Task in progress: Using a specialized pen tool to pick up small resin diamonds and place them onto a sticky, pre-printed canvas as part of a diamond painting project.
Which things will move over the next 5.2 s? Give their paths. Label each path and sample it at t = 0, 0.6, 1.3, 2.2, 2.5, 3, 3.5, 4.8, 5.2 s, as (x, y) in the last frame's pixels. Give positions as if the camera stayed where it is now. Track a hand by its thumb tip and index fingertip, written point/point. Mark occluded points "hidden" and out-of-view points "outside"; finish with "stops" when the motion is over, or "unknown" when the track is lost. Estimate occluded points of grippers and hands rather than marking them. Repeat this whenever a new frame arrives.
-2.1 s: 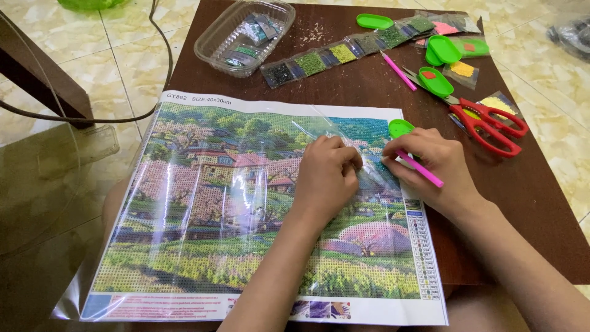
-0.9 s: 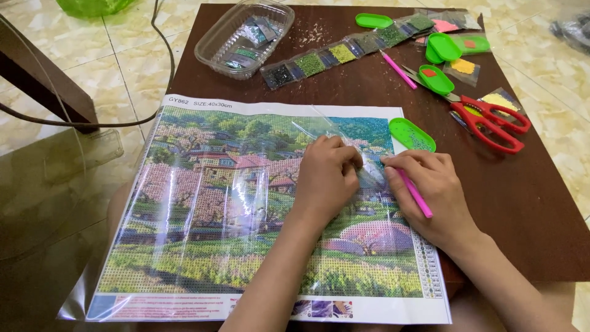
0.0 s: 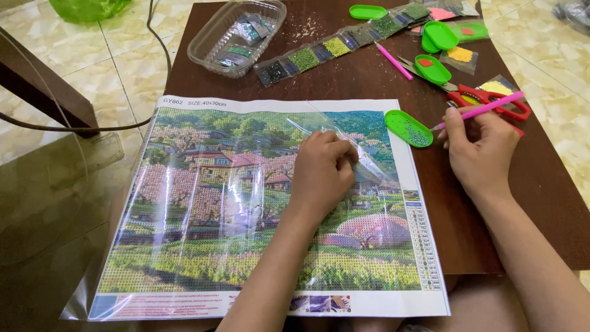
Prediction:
pink diamond painting pen: (478, 111) (474, 112) (434, 133) (475, 127) (474, 117) (466, 115) (463, 116) (419, 140) (438, 150)
right hand: (447, 109)/(443, 121) (445, 109)/(441, 121) (402, 138)/(399, 144) (441, 118)/(436, 123) (442, 114)/(440, 122) (439, 114)/(434, 123) (437, 117)/(433, 125) (390, 145)/(390, 151) (413, 139)/(401, 139)

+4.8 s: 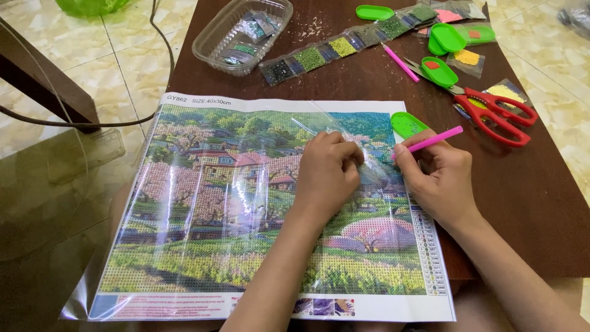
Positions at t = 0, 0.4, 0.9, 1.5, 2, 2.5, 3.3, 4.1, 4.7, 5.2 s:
pink diamond painting pen: (427, 143) (448, 153) (423, 180) (431, 174) (435, 175) (438, 176) (494, 146) (456, 107) (461, 106) (450, 135)
left hand: (347, 159)/(361, 166) (347, 158)/(362, 166) (348, 160)/(362, 165) (346, 158)/(360, 165) (348, 157)/(362, 165) (343, 161)/(358, 168) (350, 151)/(346, 169) stops
right hand: (397, 147)/(397, 153) (422, 142)/(409, 141) (402, 158)/(393, 161) (410, 151)/(403, 159) (413, 155)/(399, 151) (417, 154)/(407, 151) (470, 130)/(451, 130) (423, 113)/(424, 119) (426, 111)/(425, 119) (411, 138)/(408, 144)

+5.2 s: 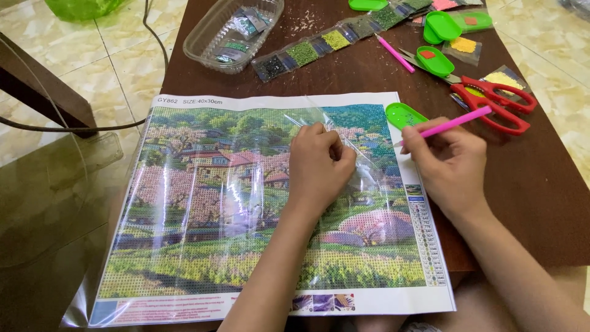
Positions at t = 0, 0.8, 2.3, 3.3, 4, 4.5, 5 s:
pink diamond painting pen: (444, 126) (411, 137) (454, 87) (421, 123) (416, 126) (411, 128) (449, 113)
left hand: (344, 148)/(339, 162) (353, 165)/(346, 164) (352, 158)/(345, 162) stops
right hand: (405, 130)/(403, 137) (379, 141)/(383, 146) (425, 91)/(424, 104) (383, 130)/(386, 139) (381, 135)/(385, 143) (378, 138)/(382, 146) (412, 114)/(411, 121)

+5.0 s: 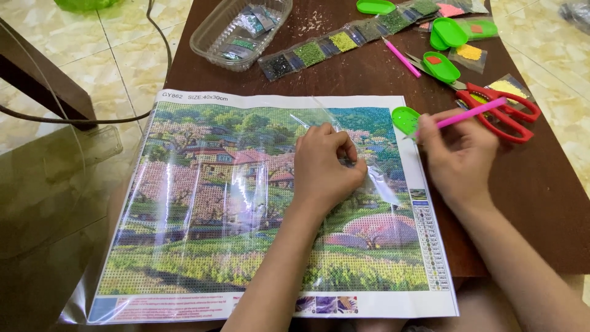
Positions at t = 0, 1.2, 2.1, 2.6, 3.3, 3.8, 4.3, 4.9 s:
pink diamond painting pen: (458, 118) (473, 101) (436, 130) (426, 132) (445, 128) (468, 98) (470, 99) (472, 101)
right hand: (421, 118)/(420, 125) (439, 102)/(439, 110) (397, 137)/(401, 143) (392, 138)/(395, 148) (407, 133)/(407, 140) (432, 98)/(433, 109) (433, 96)/(434, 107) (436, 97)/(438, 106)

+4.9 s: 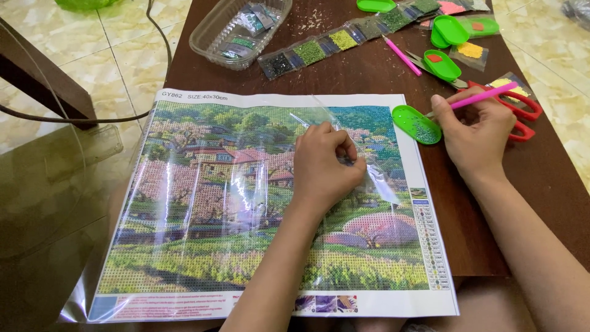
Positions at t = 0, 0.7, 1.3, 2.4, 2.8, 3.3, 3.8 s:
pink diamond painting pen: (473, 100) (444, 138) (448, 138) (478, 104) (449, 136) (442, 137) (474, 122)
right hand: (436, 95)/(439, 105) (401, 139)/(406, 149) (404, 137)/(409, 145) (438, 100)/(441, 111) (406, 136)/(411, 147) (400, 140)/(407, 151) (429, 118)/(432, 128)

